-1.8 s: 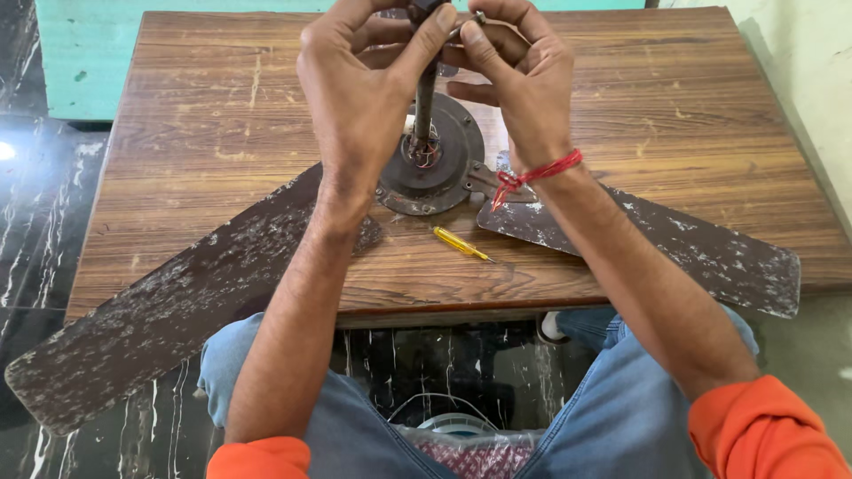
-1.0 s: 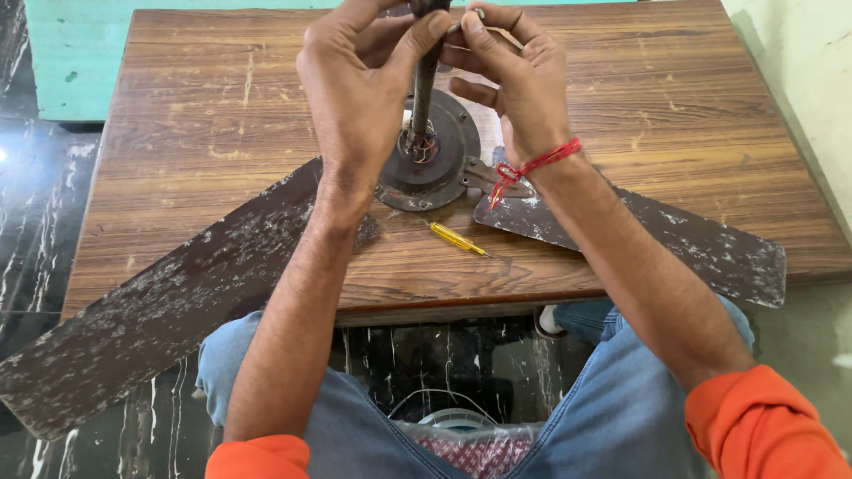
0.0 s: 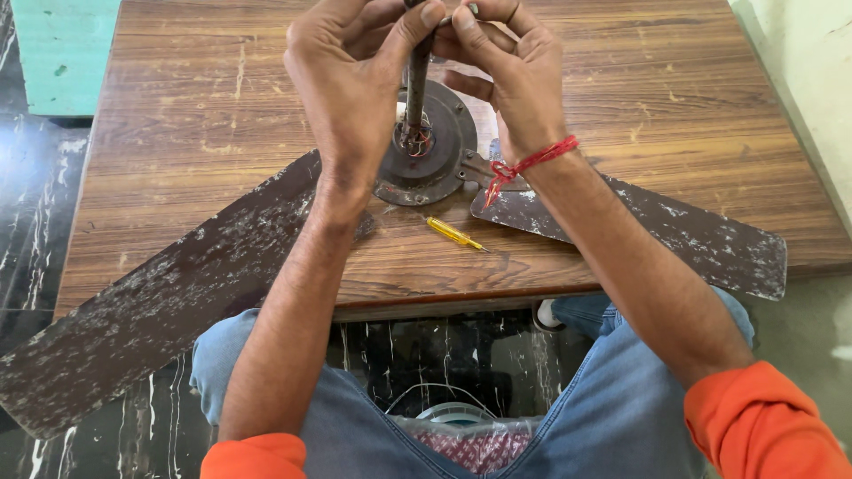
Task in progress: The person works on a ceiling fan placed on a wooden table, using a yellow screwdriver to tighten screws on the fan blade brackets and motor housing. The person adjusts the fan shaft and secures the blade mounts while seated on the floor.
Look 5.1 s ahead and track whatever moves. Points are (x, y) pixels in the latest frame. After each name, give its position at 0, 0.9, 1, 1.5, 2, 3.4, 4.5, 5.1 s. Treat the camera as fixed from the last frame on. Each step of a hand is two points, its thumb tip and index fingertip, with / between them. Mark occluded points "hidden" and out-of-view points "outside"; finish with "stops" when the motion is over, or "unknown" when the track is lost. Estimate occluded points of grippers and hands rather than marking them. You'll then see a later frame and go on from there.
small metal bolt: (453, 17) (439, 71) hidden hidden hidden hidden hidden hidden
left hand: (429, 7)/outside (431, 0)/outside (429, 3)/outside (437, 8)/outside (433, 6)/outside (407, 41)/(406, 9) (417, 21)/(417, 20) (414, 26)/(399, 27)
right hand: (461, 18)/(462, 10) (431, 82)/(444, 54) (420, 97)/(430, 73) (406, 96)/(415, 87) (409, 85)/(416, 75) (431, 47)/(445, 18) (436, 42)/(438, 19) (429, 46)/(432, 19)

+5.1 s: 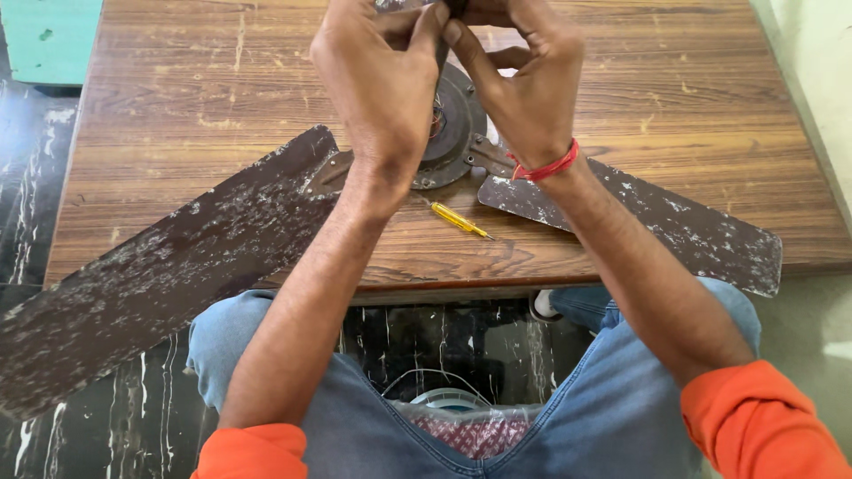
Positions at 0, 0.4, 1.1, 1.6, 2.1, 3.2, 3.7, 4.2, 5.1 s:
brown three-blade ceiling fan: (438, 129) (428, 128) (421, 128) stops
black fan hanger shackle: (455, 7) (455, 2) (447, 6) (427, 7) (436, 6) (444, 8) (443, 8) (438, 10) hidden
small metal bolt: hidden hidden (424, 14) (400, 22) (413, 23) (421, 12) (424, 13) (418, 15) hidden
left hand: (434, 1)/(418, 0) (457, 11)/outside (418, 26)/outside (410, 27)/outside (407, 43)/outside (407, 9)/(410, 4) (413, 12)/outside (406, 22)/(401, 4) (422, 16)/outside
right hand: (450, 23)/outside (453, 19)/outside (455, 26)/outside (432, 49)/outside (446, 30)/outside (457, 18)/outside (454, 24)/outside (453, 22)/(451, 4) (462, 17)/(455, 12)

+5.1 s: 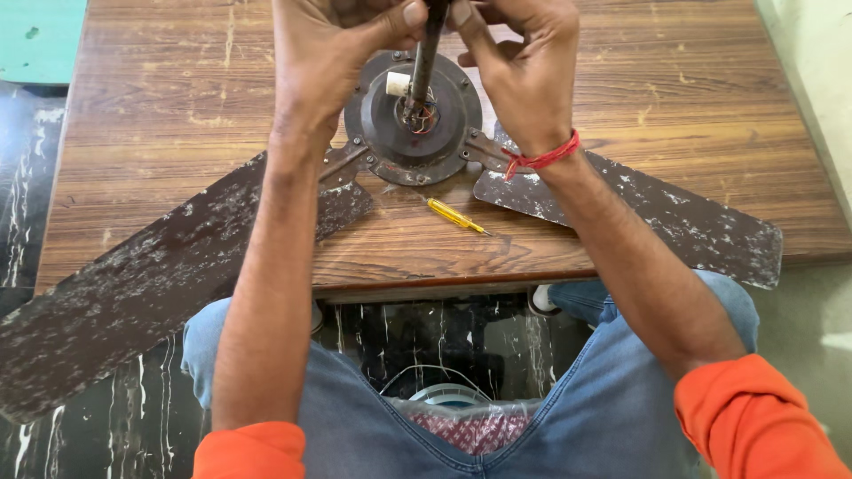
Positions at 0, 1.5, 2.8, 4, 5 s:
brown three-blade ceiling fan: (414, 121) (420, 124) (420, 120) (427, 120) (432, 124)
left hand: (417, 7)/outside (440, 9)/outside outside (428, 4)/outside (433, 6)/outside
right hand: (458, 8)/(450, 3) outside/(465, 6) (489, 178)/(486, 156) (485, 220)/(484, 181) (479, 227)/(486, 186)

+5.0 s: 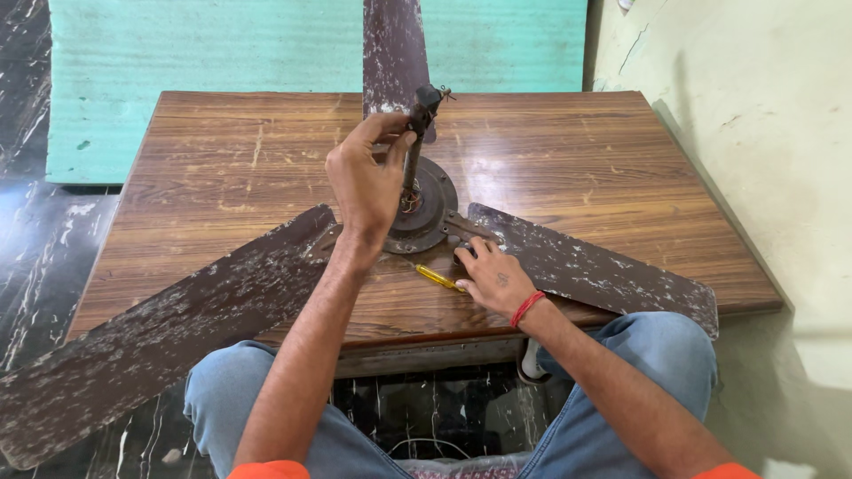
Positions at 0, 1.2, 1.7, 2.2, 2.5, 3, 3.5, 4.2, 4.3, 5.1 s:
right hand: (458, 286)/(461, 252) (458, 286)/(462, 252) (448, 278)/(465, 224) stops

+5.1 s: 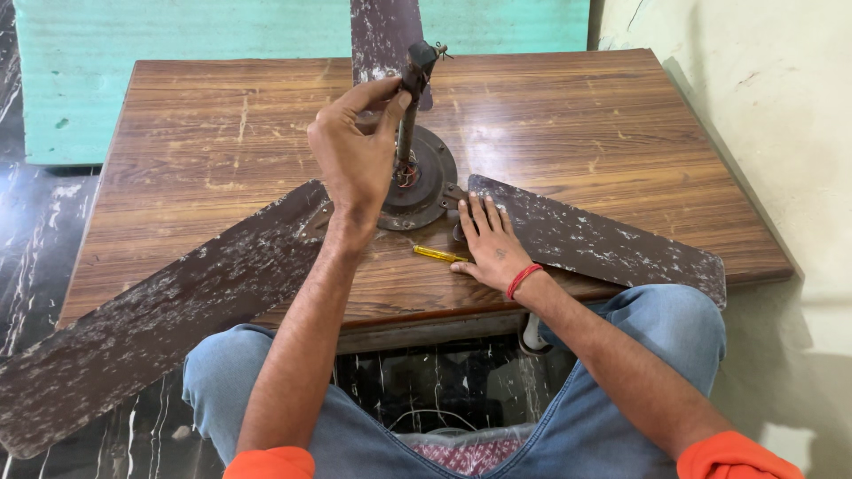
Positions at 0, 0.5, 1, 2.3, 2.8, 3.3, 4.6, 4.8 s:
small metal bolt: (402, 85) (401, 86) (398, 84) (400, 86) (396, 90) (399, 92) (388, 101) (386, 104)
left hand: (400, 97)/(396, 80) (406, 103)/(395, 80) (406, 105)/(390, 72) (401, 97)/(395, 81) (403, 101)/(393, 82) (403, 104)/(398, 86) (369, 112)/(390, 91) (373, 115)/(390, 90)

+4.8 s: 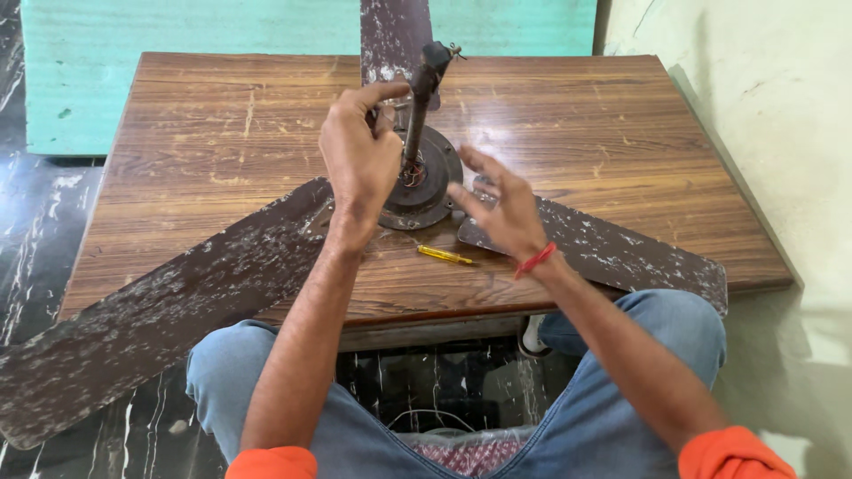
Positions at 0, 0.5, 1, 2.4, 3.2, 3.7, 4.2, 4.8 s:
yellow screwdriver: (446, 255) (446, 255) (446, 255) (431, 255) (489, 173) (481, 166) (476, 167) (475, 170)
black fan hanger shackle: (433, 65) (421, 65) (456, 94) (433, 275) stops
left hand: (384, 113)/(402, 89) (390, 119)/(403, 90) (393, 122)/(405, 97) (389, 262)/(390, 259) (403, 206)/(387, 167) (433, 233)/(434, 201) stops
right hand: (452, 192)/(465, 148) (426, 75)/(424, 56) (472, 97)/(461, 82) (439, 263)/(432, 247) (484, 173)/(485, 144) (478, 164)/(482, 141) (474, 167)/(475, 145) (478, 158)/(478, 142)

